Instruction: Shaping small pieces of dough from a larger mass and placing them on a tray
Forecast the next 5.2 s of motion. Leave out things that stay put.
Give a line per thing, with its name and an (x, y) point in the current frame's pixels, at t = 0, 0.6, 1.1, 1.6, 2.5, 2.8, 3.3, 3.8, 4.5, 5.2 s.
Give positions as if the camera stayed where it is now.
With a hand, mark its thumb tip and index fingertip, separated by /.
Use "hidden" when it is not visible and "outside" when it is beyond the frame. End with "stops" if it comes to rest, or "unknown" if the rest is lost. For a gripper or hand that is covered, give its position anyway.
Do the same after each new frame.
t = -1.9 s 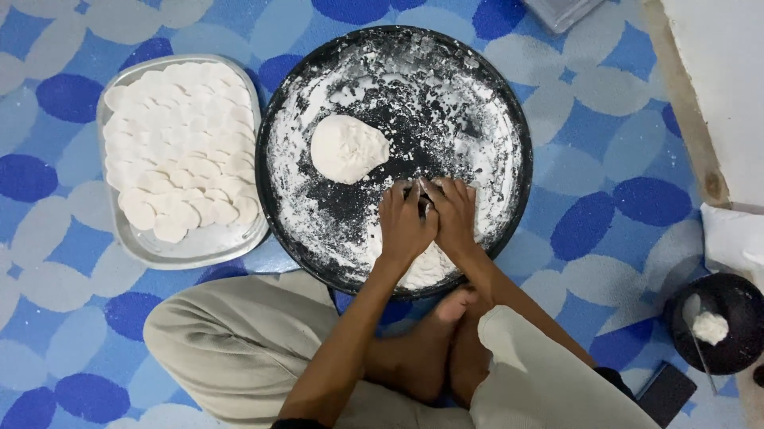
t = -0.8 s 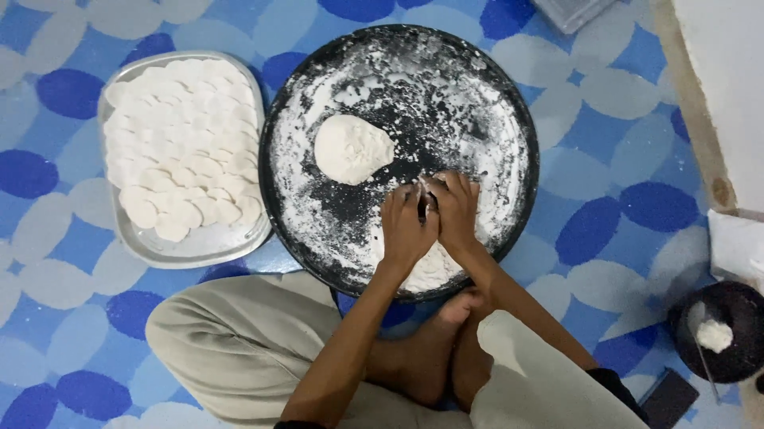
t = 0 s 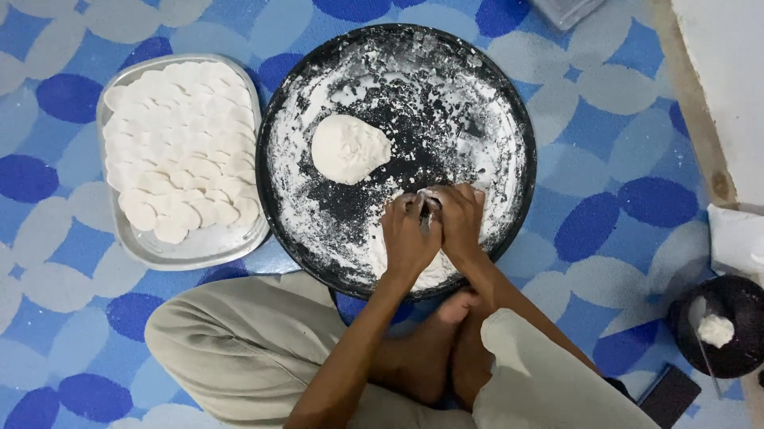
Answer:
small white dough piece: (425, 193) (427, 194) (428, 195) (430, 193) (426, 196) (421, 229) (424, 240) (424, 243) (427, 252) (431, 252)
left hand: (435, 222)/(423, 196) (434, 214)/(421, 193) (437, 218)/(428, 200) (437, 216)/(427, 196) (426, 215)/(420, 193) (424, 239)/(415, 216) (424, 247)/(424, 231) (428, 251)/(426, 235) (439, 262)/(431, 238) (437, 263)/(431, 242)
right hand: (418, 195)/(433, 198) (420, 201)/(423, 189) (427, 194)/(434, 191) (433, 195)/(439, 180) (431, 205)/(437, 190) (433, 228)/(433, 218) (432, 238)/(433, 243) (441, 237)/(435, 246) (438, 241)/(431, 258) (436, 243)/(433, 254)

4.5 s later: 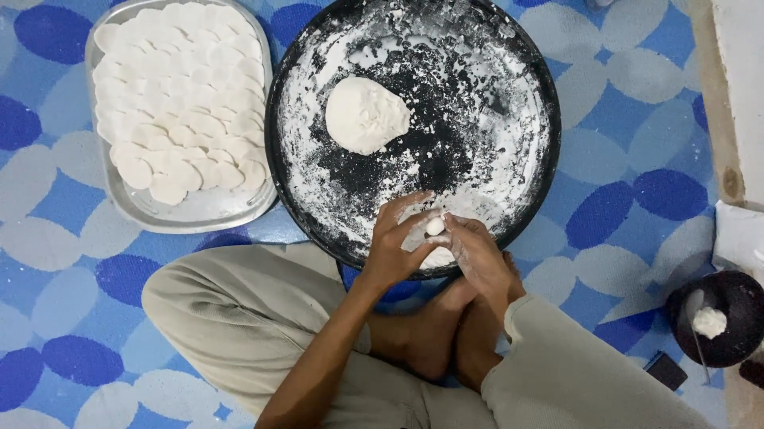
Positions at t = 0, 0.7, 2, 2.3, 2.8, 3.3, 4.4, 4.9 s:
left hand: (446, 236)/(440, 212) (443, 237)/(440, 216) (440, 230)/(439, 211) (440, 228)/(437, 209) (430, 227)/(422, 205) (415, 217)/(413, 218) (385, 206)/(391, 201) (380, 204)/(388, 198)
right hand: (445, 215)/(437, 231) (443, 216)/(438, 228) (448, 218)/(441, 227) (446, 215)/(440, 226) (444, 217)/(447, 212) (430, 227)/(433, 219) (426, 221)/(432, 207) (424, 224)/(426, 211)

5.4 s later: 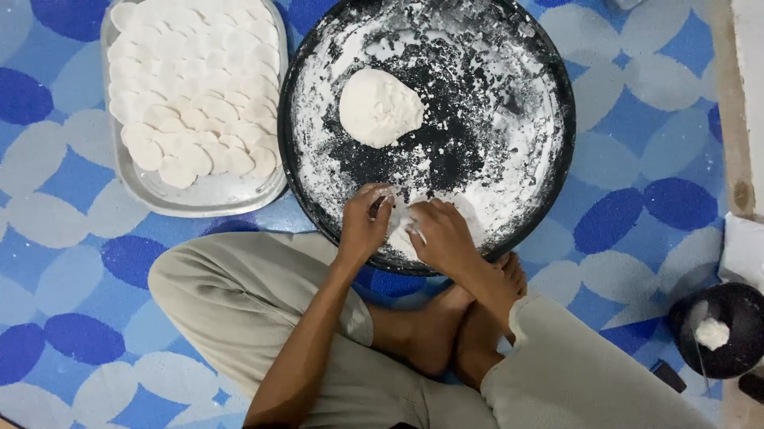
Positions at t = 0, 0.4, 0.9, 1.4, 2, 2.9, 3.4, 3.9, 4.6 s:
left hand: (386, 196)/(395, 189) (385, 192)/(392, 184) (426, 222)/(417, 199) (437, 227)/(437, 210) (432, 216)/(439, 205) (433, 219)/(434, 203) (431, 219)/(430, 208) (435, 216)/(438, 203) (430, 218)/(429, 215)
right hand: (410, 227)/(409, 220) (408, 219)/(413, 205) (440, 205)/(434, 221) (442, 220)/(436, 231) (449, 223)/(447, 238) (443, 216)/(432, 218) (444, 220)/(444, 216) stops

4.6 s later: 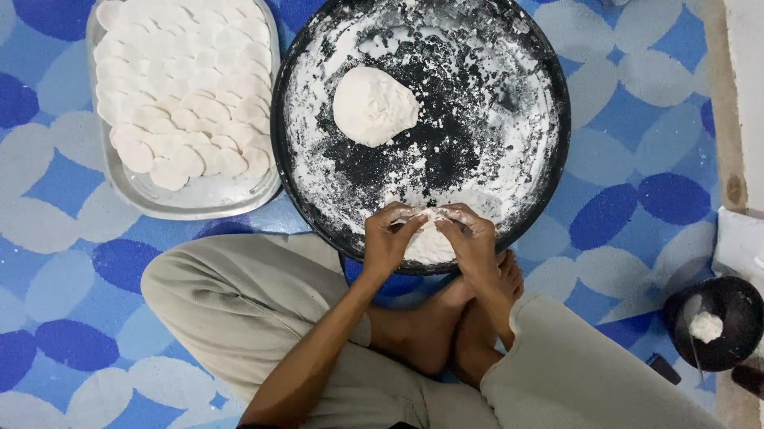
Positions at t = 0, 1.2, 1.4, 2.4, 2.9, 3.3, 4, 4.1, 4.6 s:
right hand: (439, 218)/(438, 213) (445, 212)/(445, 213) (446, 213)/(447, 213) (440, 216)/(443, 216) (431, 219)/(436, 219) (425, 226)/(435, 228) (426, 225)/(429, 228) (426, 229)/(427, 229) (422, 232)/(427, 229)

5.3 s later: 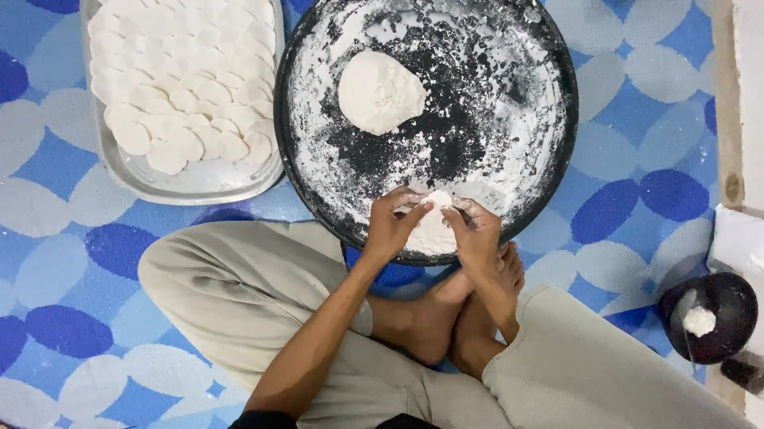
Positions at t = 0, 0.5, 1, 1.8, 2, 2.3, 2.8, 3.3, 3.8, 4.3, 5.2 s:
small white dough piece: (438, 200) (435, 201) (433, 211) (436, 214) (436, 215) (436, 213) (436, 201) (439, 206) (440, 213) (445, 215) (441, 205)
left hand: (430, 203)/(426, 202) (429, 200)/(428, 195) (434, 204)/(430, 201) (434, 204)/(442, 212) (433, 204)/(442, 214) (430, 203)/(439, 211) (434, 196)/(437, 192) (439, 201)/(445, 201) (439, 202)/(446, 206) (431, 207)/(447, 215) (430, 194)/(447, 196)
right hand: (446, 209)/(447, 209) (443, 205)/(447, 188) (420, 228)/(433, 185) (422, 225)/(431, 194) (420, 226)/(429, 194) (420, 224)/(428, 194) (454, 205)/(447, 180) (444, 202)/(441, 178) (447, 203)/(442, 189) (447, 205)/(440, 187) (454, 209)/(448, 185)

